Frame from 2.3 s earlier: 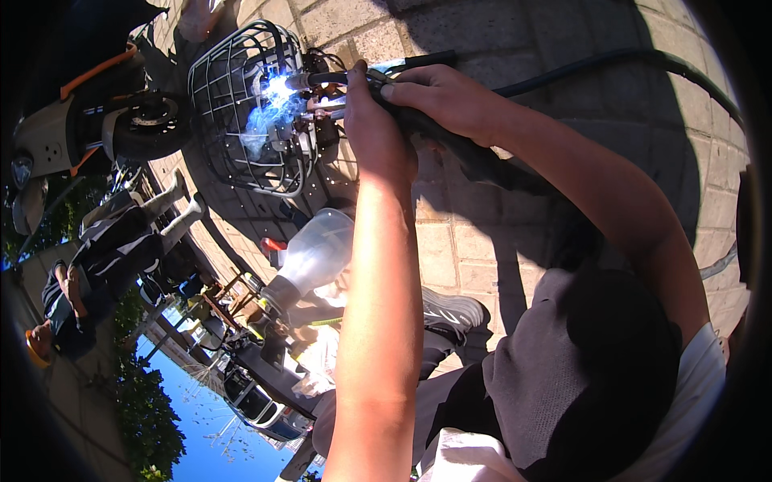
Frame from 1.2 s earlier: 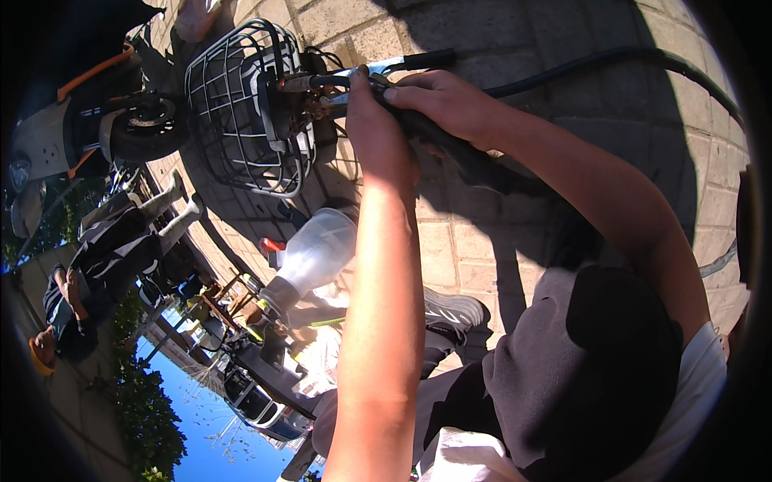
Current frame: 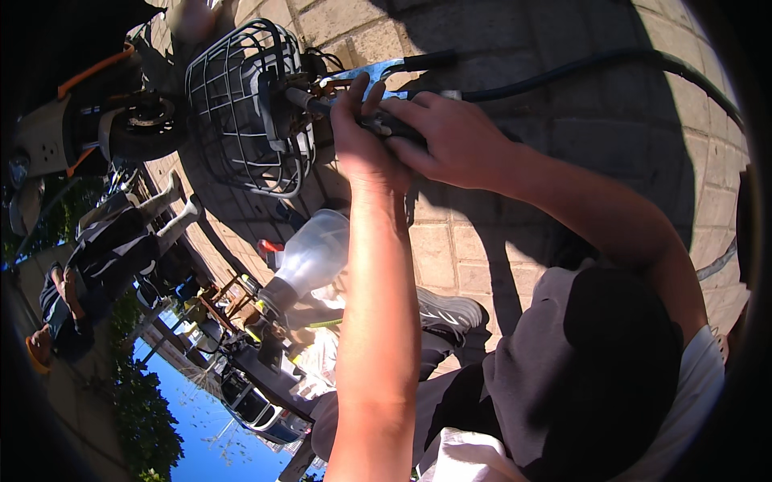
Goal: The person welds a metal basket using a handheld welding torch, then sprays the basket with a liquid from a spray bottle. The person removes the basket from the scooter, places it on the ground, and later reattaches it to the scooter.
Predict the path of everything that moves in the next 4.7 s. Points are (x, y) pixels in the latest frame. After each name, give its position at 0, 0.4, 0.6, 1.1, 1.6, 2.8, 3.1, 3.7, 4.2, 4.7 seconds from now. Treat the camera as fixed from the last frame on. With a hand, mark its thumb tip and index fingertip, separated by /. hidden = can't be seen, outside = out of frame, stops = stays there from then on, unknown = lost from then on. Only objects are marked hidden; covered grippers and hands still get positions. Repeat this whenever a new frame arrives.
black welding torch: (384, 123) (383, 122) (381, 118) (388, 128) (382, 125) (390, 131) (384, 127) (382, 125) (393, 115) (409, 98)
left hand: (339, 95)/(364, 74) (338, 94)/(364, 74) (340, 90)/(365, 70) (350, 105)/(367, 84) (346, 105)/(366, 83) (351, 109)/(368, 83) (346, 106)/(364, 81) (343, 103)/(366, 79) (350, 87)/(377, 76) (371, 71)/(394, 74)
right hand: (396, 147)/(399, 117) (394, 145)/(398, 114) (391, 141)/(392, 107) (403, 152)/(393, 109) (395, 148)/(385, 105) (400, 155)/(393, 115) (394, 149)/(385, 106) (393, 148)/(385, 105) (397, 136)/(384, 97) (398, 76)/(400, 102)

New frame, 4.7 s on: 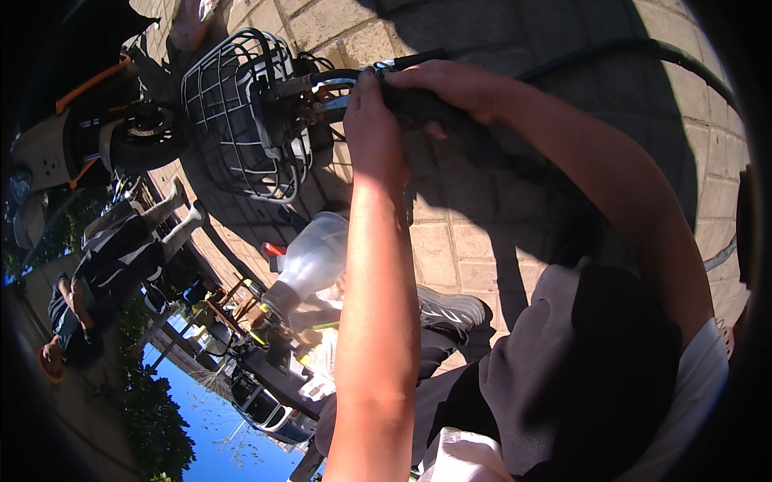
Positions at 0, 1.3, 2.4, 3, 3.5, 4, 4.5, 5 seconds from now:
left hand: (360, 75)/(384, 76) (357, 80)/(382, 79) (358, 80)/(381, 80) (362, 78)/(384, 84) (359, 80)/(383, 83) (359, 79)/(382, 79) (356, 75)/(388, 75) (339, 84)/(379, 77)
right hand: (387, 79)/(391, 105) (382, 84)/(387, 108) (382, 84)/(385, 105) (389, 83)/(390, 107) (383, 84)/(386, 107) (383, 83)/(384, 106) (389, 74)/(392, 96) (370, 81)/(374, 104)

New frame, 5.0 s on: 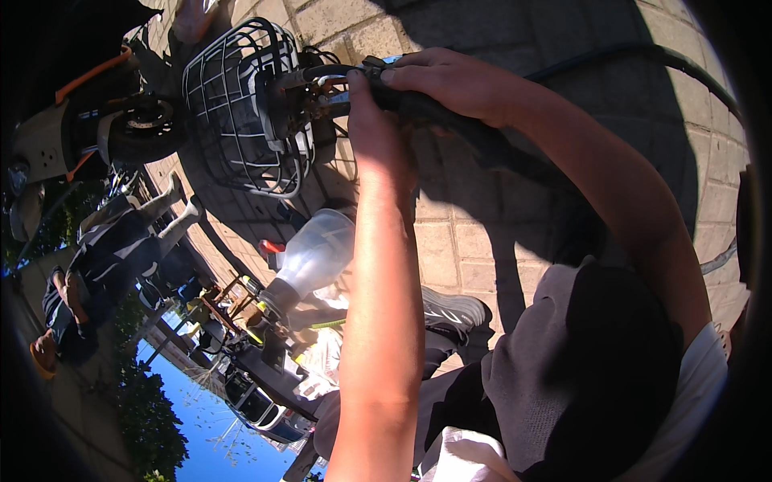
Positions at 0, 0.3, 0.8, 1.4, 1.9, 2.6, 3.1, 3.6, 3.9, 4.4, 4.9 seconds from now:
black welding torch: (396, 96) (392, 96) (392, 96) (399, 115) (392, 114) (393, 115) stops
left hand: (347, 76)/(388, 71) (345, 78)/(387, 72) (343, 79)/(386, 73) (360, 102)/(377, 78) (353, 90)/(365, 75) (347, 77)/(380, 75) (356, 79)/(382, 76) (358, 78)/(383, 78) (357, 78)/(382, 77) (362, 80)/(387, 76) (355, 74)/(388, 78)
right hand: (381, 73)/(383, 98) (378, 77)/(380, 99) (377, 78)/(376, 96) (405, 133)/(410, 127) (395, 123)/(394, 131) (388, 109)/(385, 122) (390, 106)/(387, 119) (390, 105)/(390, 121) (388, 105)/(389, 121) (396, 105)/(396, 123) (391, 98)/(397, 119)

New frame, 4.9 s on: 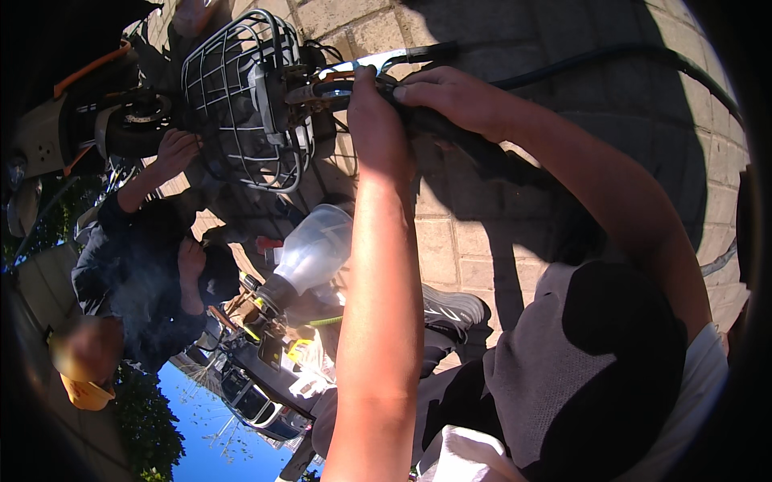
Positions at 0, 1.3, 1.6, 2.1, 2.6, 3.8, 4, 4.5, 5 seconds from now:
black welding torch: (402, 107) (391, 124) (390, 125) (394, 127) (391, 125) (387, 137) (387, 137) (392, 133) (405, 104)
left hand: (357, 67)/(391, 72) (354, 95)/(370, 75) (355, 95)/(371, 75) (360, 95)/(375, 76) (356, 96)/(371, 74) (358, 113)/(371, 80) (358, 112)/(371, 79) (356, 106)/(375, 77) (353, 68)/(388, 68)
right hand: (394, 92)/(400, 113) (396, 142)/(400, 117) (398, 142)/(401, 117) (400, 145)/(403, 120) (397, 143)/(399, 117) (402, 159)/(393, 126) (402, 159)/(393, 125) (400, 153)/(390, 117) (400, 91)/(397, 106)

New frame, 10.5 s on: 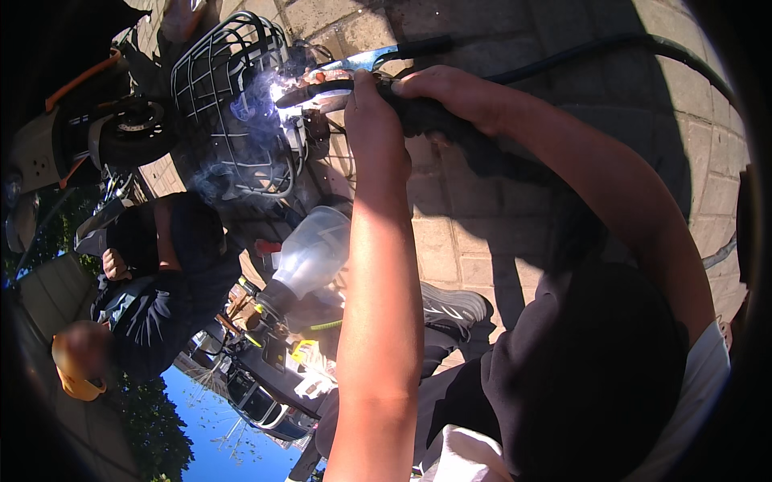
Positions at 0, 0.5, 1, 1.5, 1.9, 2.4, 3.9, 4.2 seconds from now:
black welding torch: (404, 107) (413, 106) (408, 105) (404, 105) (426, 121) (479, 167) (483, 152) (483, 152)
translucent pump spray bottle: (309, 255) (309, 255) (309, 255) (309, 255) (309, 255) (309, 255) (301, 224) (301, 219)
left hand: (355, 71)/(383, 74) (370, 72)/(399, 84) (363, 73)/(392, 83) (355, 72)/(383, 76) (380, 128)/(422, 110) (357, 328)/(350, 316) (180, 242)/(231, 257) (186, 216)/(228, 241)
right hand: (396, 87)/(401, 114) (408, 83)/(410, 114) (402, 86)/(408, 112) (393, 84)/(400, 111) (428, 130)/(439, 136) (493, 192)/(484, 158) (356, 247)/(362, 236) (357, 251)/(372, 231)

